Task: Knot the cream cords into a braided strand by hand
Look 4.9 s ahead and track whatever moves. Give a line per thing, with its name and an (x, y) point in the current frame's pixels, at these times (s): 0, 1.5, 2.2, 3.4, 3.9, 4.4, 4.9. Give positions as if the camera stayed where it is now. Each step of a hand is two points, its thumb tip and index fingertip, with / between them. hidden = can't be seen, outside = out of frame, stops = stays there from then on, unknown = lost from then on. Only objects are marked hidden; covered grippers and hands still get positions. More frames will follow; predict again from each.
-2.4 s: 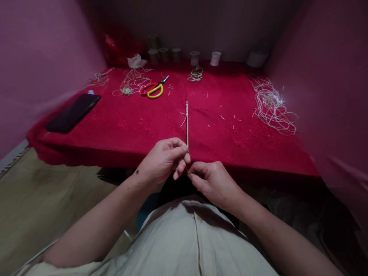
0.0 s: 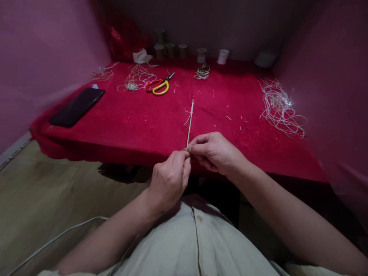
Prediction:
left hand: (188, 161)/(189, 160) (193, 150)/(189, 152) (195, 149)/(191, 154) (191, 151)/(187, 153) (185, 152)/(183, 157) (188, 161)/(189, 166) (182, 165)/(183, 169)
right hand: (189, 152)/(193, 154) (191, 153)/(193, 157) (196, 170)/(190, 174) (187, 151)/(194, 155) (189, 153)/(192, 156) stops

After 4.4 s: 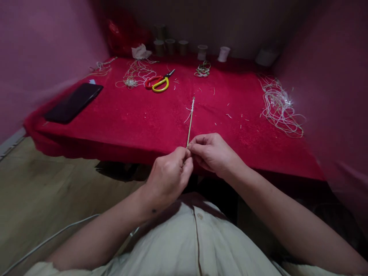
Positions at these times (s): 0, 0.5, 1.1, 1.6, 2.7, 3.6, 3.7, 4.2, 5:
left hand: (189, 159)/(190, 163) (183, 163)/(184, 166) (193, 150)/(188, 153) (192, 147)/(188, 152) (192, 142)/(187, 150) (193, 145)/(186, 154) (193, 145)/(187, 154) (193, 147)/(190, 155) (195, 146)/(191, 155)
right hand: (188, 150)/(192, 153) (190, 152)/(193, 155) (190, 151)/(194, 156) (192, 152)/(197, 158) (208, 165)/(205, 146) (217, 172)/(210, 168) (217, 162)/(212, 155) (192, 154)/(191, 148) (192, 152)/(192, 152)

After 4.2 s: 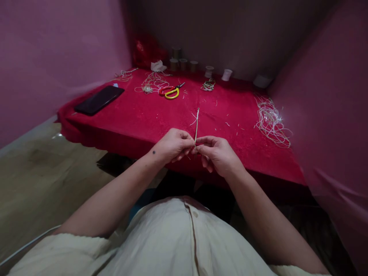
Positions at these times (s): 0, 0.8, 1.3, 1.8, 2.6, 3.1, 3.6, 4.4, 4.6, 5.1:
left hand: (196, 144)/(193, 150) (197, 143)/(193, 149) (195, 145)/(192, 150) (194, 145)/(192, 149) (193, 144)/(192, 147) (193, 151)/(191, 155) (193, 165)/(193, 170) (198, 143)/(199, 149) stops

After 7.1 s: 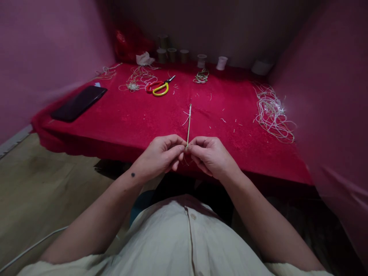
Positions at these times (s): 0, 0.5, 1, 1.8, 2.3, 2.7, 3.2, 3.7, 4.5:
right hand: (186, 147)/(190, 154) (187, 148)/(189, 154) (187, 148)/(189, 153) (187, 148)/(190, 154) (186, 148)/(189, 154) (187, 149)/(188, 154) (187, 150)/(191, 155) (188, 149)/(189, 154) (193, 151)/(190, 155)

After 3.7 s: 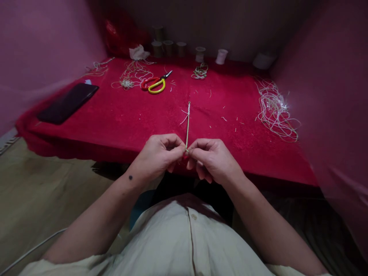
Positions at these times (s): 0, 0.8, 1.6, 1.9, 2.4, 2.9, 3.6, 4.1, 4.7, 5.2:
left hand: (186, 151)/(185, 154) (187, 150)/(186, 154) (188, 150)/(186, 154) (188, 150)/(186, 154) (187, 150)/(186, 155) (188, 150)/(186, 153) (188, 149)/(183, 150) (187, 151)/(183, 153) (186, 151)/(182, 153) (174, 153)/(176, 156)
right hand: (188, 152)/(189, 158) (193, 153)/(190, 158) (196, 156)/(194, 162) (194, 155)/(196, 164) (195, 154)/(191, 155) (192, 160)/(189, 167) (198, 157)/(196, 147) (185, 151)/(187, 156) stops

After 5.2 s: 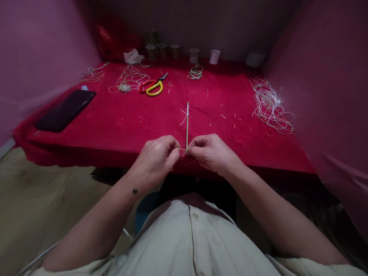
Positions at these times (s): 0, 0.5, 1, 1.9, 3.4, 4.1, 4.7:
left hand: (178, 152)/(180, 154) (188, 164)/(188, 167) (185, 148)/(183, 145) (191, 151)/(188, 156) (188, 151)/(184, 152) (185, 161)/(185, 164) (180, 150)/(179, 148)
right hand: (188, 151)/(189, 155) (188, 152)/(188, 155) (187, 152)/(190, 155) (195, 158)/(193, 163) (185, 152)/(191, 156) stops

